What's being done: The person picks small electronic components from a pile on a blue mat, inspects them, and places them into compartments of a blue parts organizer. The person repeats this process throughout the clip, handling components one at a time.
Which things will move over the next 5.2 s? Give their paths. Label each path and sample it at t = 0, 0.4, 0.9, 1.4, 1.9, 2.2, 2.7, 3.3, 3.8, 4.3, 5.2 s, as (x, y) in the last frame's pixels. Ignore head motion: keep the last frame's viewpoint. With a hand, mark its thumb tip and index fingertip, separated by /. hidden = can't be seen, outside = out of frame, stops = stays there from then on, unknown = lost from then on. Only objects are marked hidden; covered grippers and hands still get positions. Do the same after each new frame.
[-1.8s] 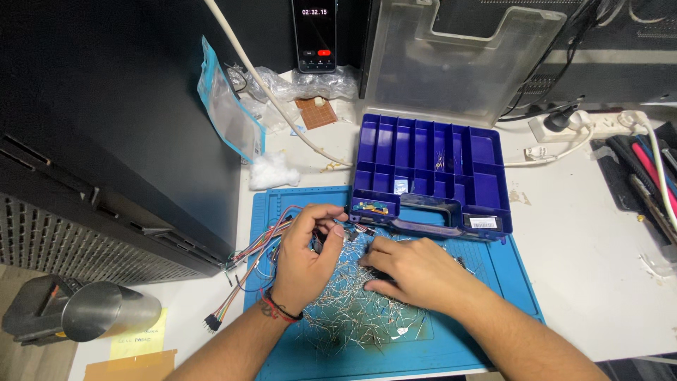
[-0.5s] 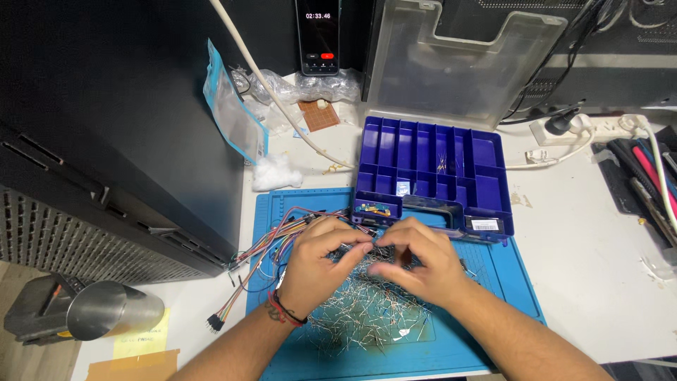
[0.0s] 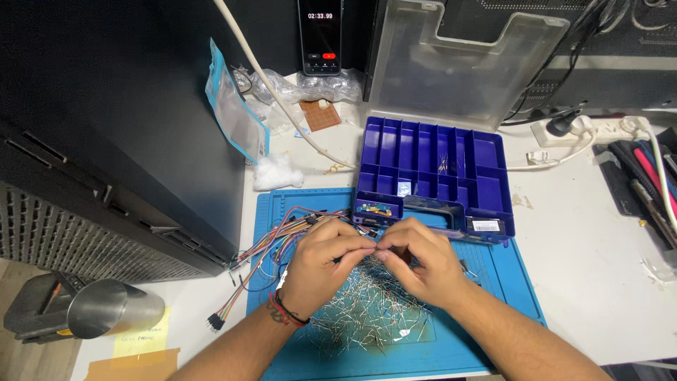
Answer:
left hand: (369, 244)/(375, 242) (372, 247)/(376, 246) (367, 244)/(371, 244) (369, 243)/(373, 242) (371, 244)/(375, 238) (370, 244)/(373, 241) (370, 244)/(373, 242) (370, 247)/(370, 246) (360, 251)/(357, 253) (371, 248)/(369, 251) (370, 244)/(373, 243)
right hand: (377, 250)/(378, 248) (385, 244)/(383, 251) (397, 247)/(391, 249) (384, 242)/(383, 240) (382, 244)/(382, 244) (383, 244)/(381, 246) (383, 244)/(385, 244) (382, 248)/(383, 247) (378, 253)/(380, 243) (380, 254)/(384, 243) (381, 248)/(385, 244)

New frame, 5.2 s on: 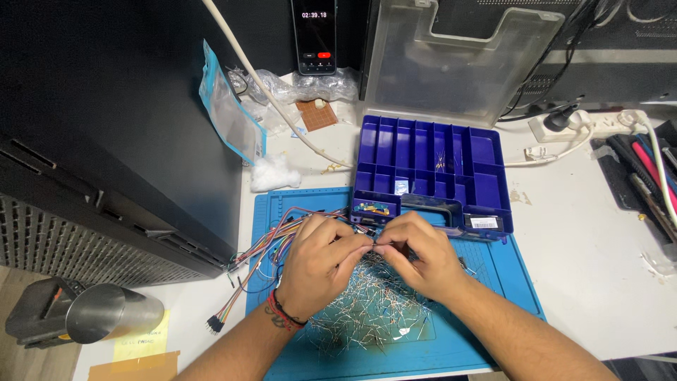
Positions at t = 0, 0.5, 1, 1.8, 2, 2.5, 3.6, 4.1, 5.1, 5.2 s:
small wire-lead electronic component: (373, 246) (373, 245) (373, 241) (372, 241) (372, 242) (372, 242) (449, 156) hidden hidden hidden
right hand: (378, 247)/(382, 243) (384, 242)/(379, 241) (379, 242)/(380, 236) (377, 243)/(377, 239) (375, 243)/(375, 241) (376, 244)/(376, 244) (453, 167)/(463, 175) (445, 167)/(457, 159) (375, 262)/(376, 242) (378, 248)/(375, 242)

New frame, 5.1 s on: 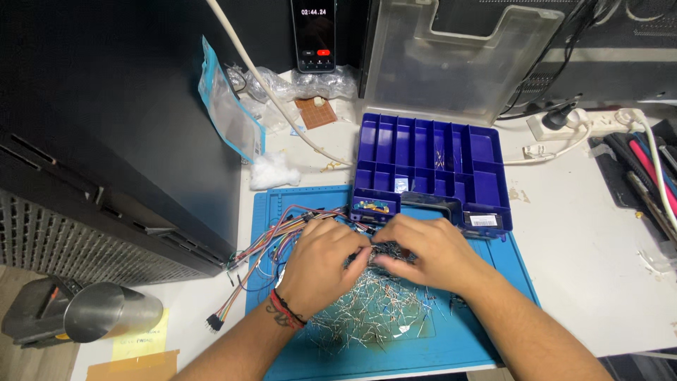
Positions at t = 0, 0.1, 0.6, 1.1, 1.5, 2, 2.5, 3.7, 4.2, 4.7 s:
left hand: (368, 250)/(364, 252) (366, 246)/(369, 244) (365, 244)/(370, 242) (367, 244)/(372, 241) (367, 243)/(372, 238) (366, 243)/(370, 241) (364, 241)/(370, 237) (370, 250)/(375, 246) (363, 245)/(364, 237) (366, 243)/(366, 235)
right hand: (376, 260)/(377, 241) (379, 247)/(376, 240) (377, 246)/(373, 244) (378, 244)/(378, 246) (381, 240)/(380, 241) (379, 244)/(377, 247) (378, 242)/(378, 245) (373, 246)/(377, 245) (376, 250)/(376, 241) (378, 243)/(375, 240)

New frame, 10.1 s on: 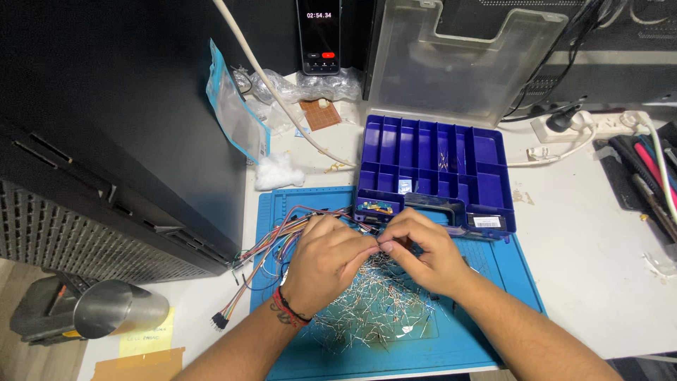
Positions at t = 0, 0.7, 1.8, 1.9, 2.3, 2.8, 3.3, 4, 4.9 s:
small wire-lead electronic component: (380, 246) (381, 247) (376, 243) (376, 243) (376, 243) (374, 236) (452, 160) hidden hidden
left hand: (372, 244)/(379, 242) (374, 245)/(379, 242) (378, 247)/(375, 236) (377, 249)/(374, 238) (377, 249)/(375, 238) (377, 247)/(374, 230) (367, 236)/(369, 221) (363, 231)/(367, 221) (370, 254)/(382, 243)
right hand: (383, 241)/(380, 242) (383, 243)/(382, 244) (374, 260)/(375, 222) (375, 258)/(374, 221) (375, 260)/(374, 224) (373, 259)/(373, 221) (443, 181)/(464, 140) (462, 161)/(484, 118) (547, 215)/(568, 191)

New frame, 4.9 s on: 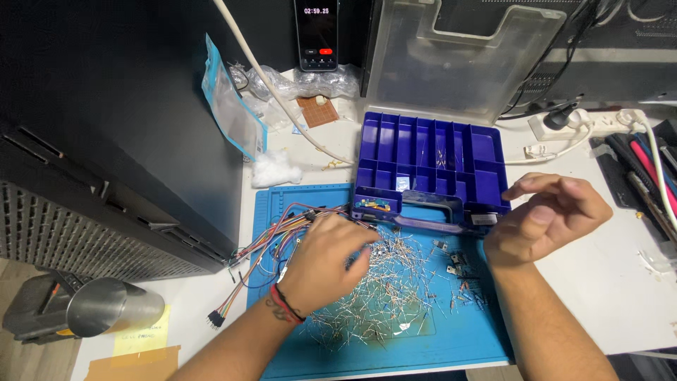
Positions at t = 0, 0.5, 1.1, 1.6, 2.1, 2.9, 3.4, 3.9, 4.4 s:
left hand: (366, 252)/(379, 240) (370, 259)/(367, 261) (368, 242)/(374, 232) (372, 244)/(372, 228) (377, 247)/(377, 234) (369, 238)/(372, 235) stops
right hand: (544, 211)/(565, 188) (490, 212)/(492, 197) (381, 238)/(370, 230) (386, 230)/(377, 223) (392, 232)/(391, 222) (379, 238)/(377, 232) (380, 235)/(379, 235) (386, 234)/(384, 238) (380, 236)/(378, 236)

